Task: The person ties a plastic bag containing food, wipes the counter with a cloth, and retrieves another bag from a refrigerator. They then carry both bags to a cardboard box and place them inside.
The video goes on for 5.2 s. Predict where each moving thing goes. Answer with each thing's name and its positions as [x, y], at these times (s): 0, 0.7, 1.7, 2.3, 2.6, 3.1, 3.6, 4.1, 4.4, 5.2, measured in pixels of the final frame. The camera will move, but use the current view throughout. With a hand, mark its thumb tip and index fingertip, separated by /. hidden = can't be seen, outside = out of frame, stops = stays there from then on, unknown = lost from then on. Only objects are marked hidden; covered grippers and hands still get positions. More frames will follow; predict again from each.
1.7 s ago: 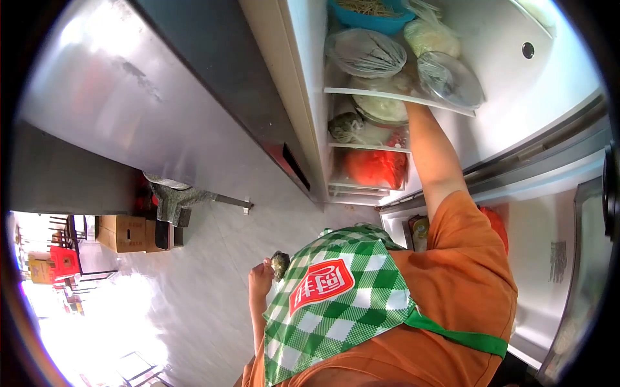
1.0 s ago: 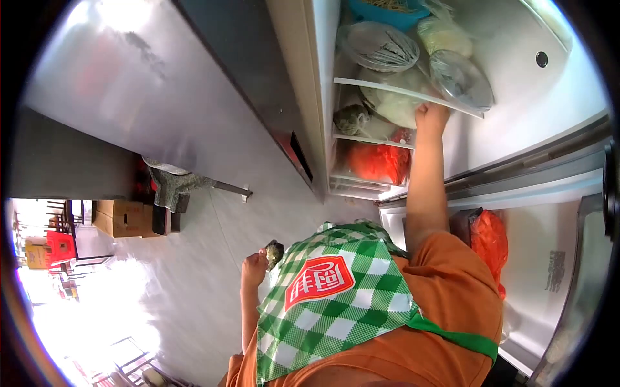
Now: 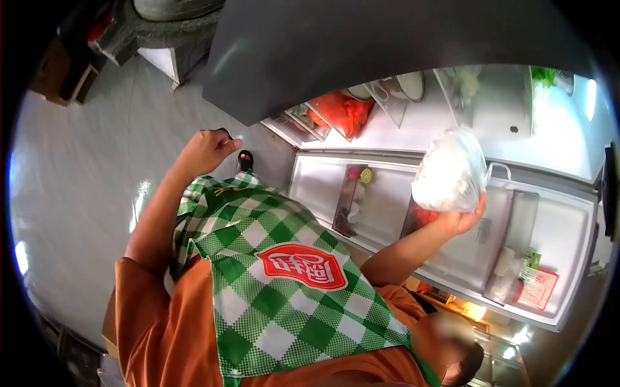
clear plastic bag of white food: [450, 174] [460, 194] [303, 130] [290, 152] [265, 157] [243, 143] [226, 132] [160, 163] [71, 163] hidden
small plastic bag of dark green food: [224, 134] hidden [295, 98] [292, 139] [272, 139] [240, 140] [210, 143] [137, 165] [55, 158] hidden
left hand: [240, 143]/[218, 150] [233, 147]/[212, 152] [291, 114]/[292, 56] [291, 83]/[282, 82] [273, 96]/[260, 94] [240, 95]/[229, 95] [214, 92]/[199, 93] [148, 103]/[142, 104] [58, 114]/[60, 106] unknown
right hand: [483, 195]/[477, 174] [501, 213]/[485, 173] [318, 102]/[322, 94] [271, 114]/[273, 113] [270, 110]/[268, 105] [235, 137]/[235, 120] [238, 88]/[240, 89] [154, 110]/[158, 104] [61, 120]/[68, 121] unknown

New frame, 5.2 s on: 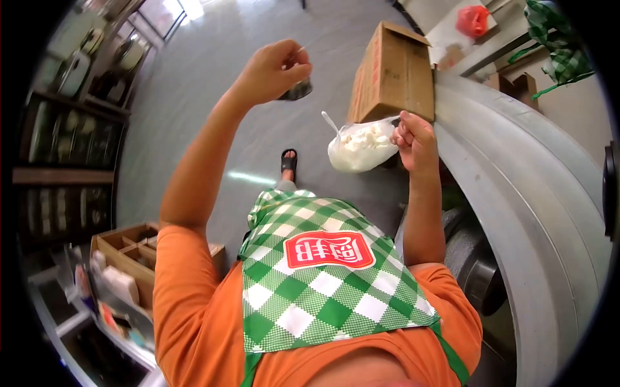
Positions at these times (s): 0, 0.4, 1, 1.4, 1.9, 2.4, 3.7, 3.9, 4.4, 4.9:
clear plastic bag of white food: [361, 147] [406, 85] [415, 108] [403, 154] [414, 189] [417, 149] [395, 169] [393, 166] [393, 165] [389, 161]
small plastic bag of dark green food: [296, 90] [314, 58] [336, 46] [370, 59] [384, 88] [376, 103] [364, 88] stops
left hand: [306, 66]/[302, 64] [325, 33]/[322, 33] [356, 16]/[354, 15] [396, 45]/[393, 42] [387, 84]/[384, 84] [377, 95]/[373, 94] [384, 135]/[388, 136] [387, 137]/[393, 136] [387, 142]/[391, 142] [394, 141]/[389, 141]
right hand: [405, 112]/[410, 128] [451, 72]/[454, 89] [464, 110]/[458, 125] [444, 199]/[435, 210] [466, 225]/[453, 231] [467, 204]/[453, 206] [396, 137]/[396, 139] [390, 129]/[389, 133] [394, 130]/[393, 132] [392, 143]/[397, 139]

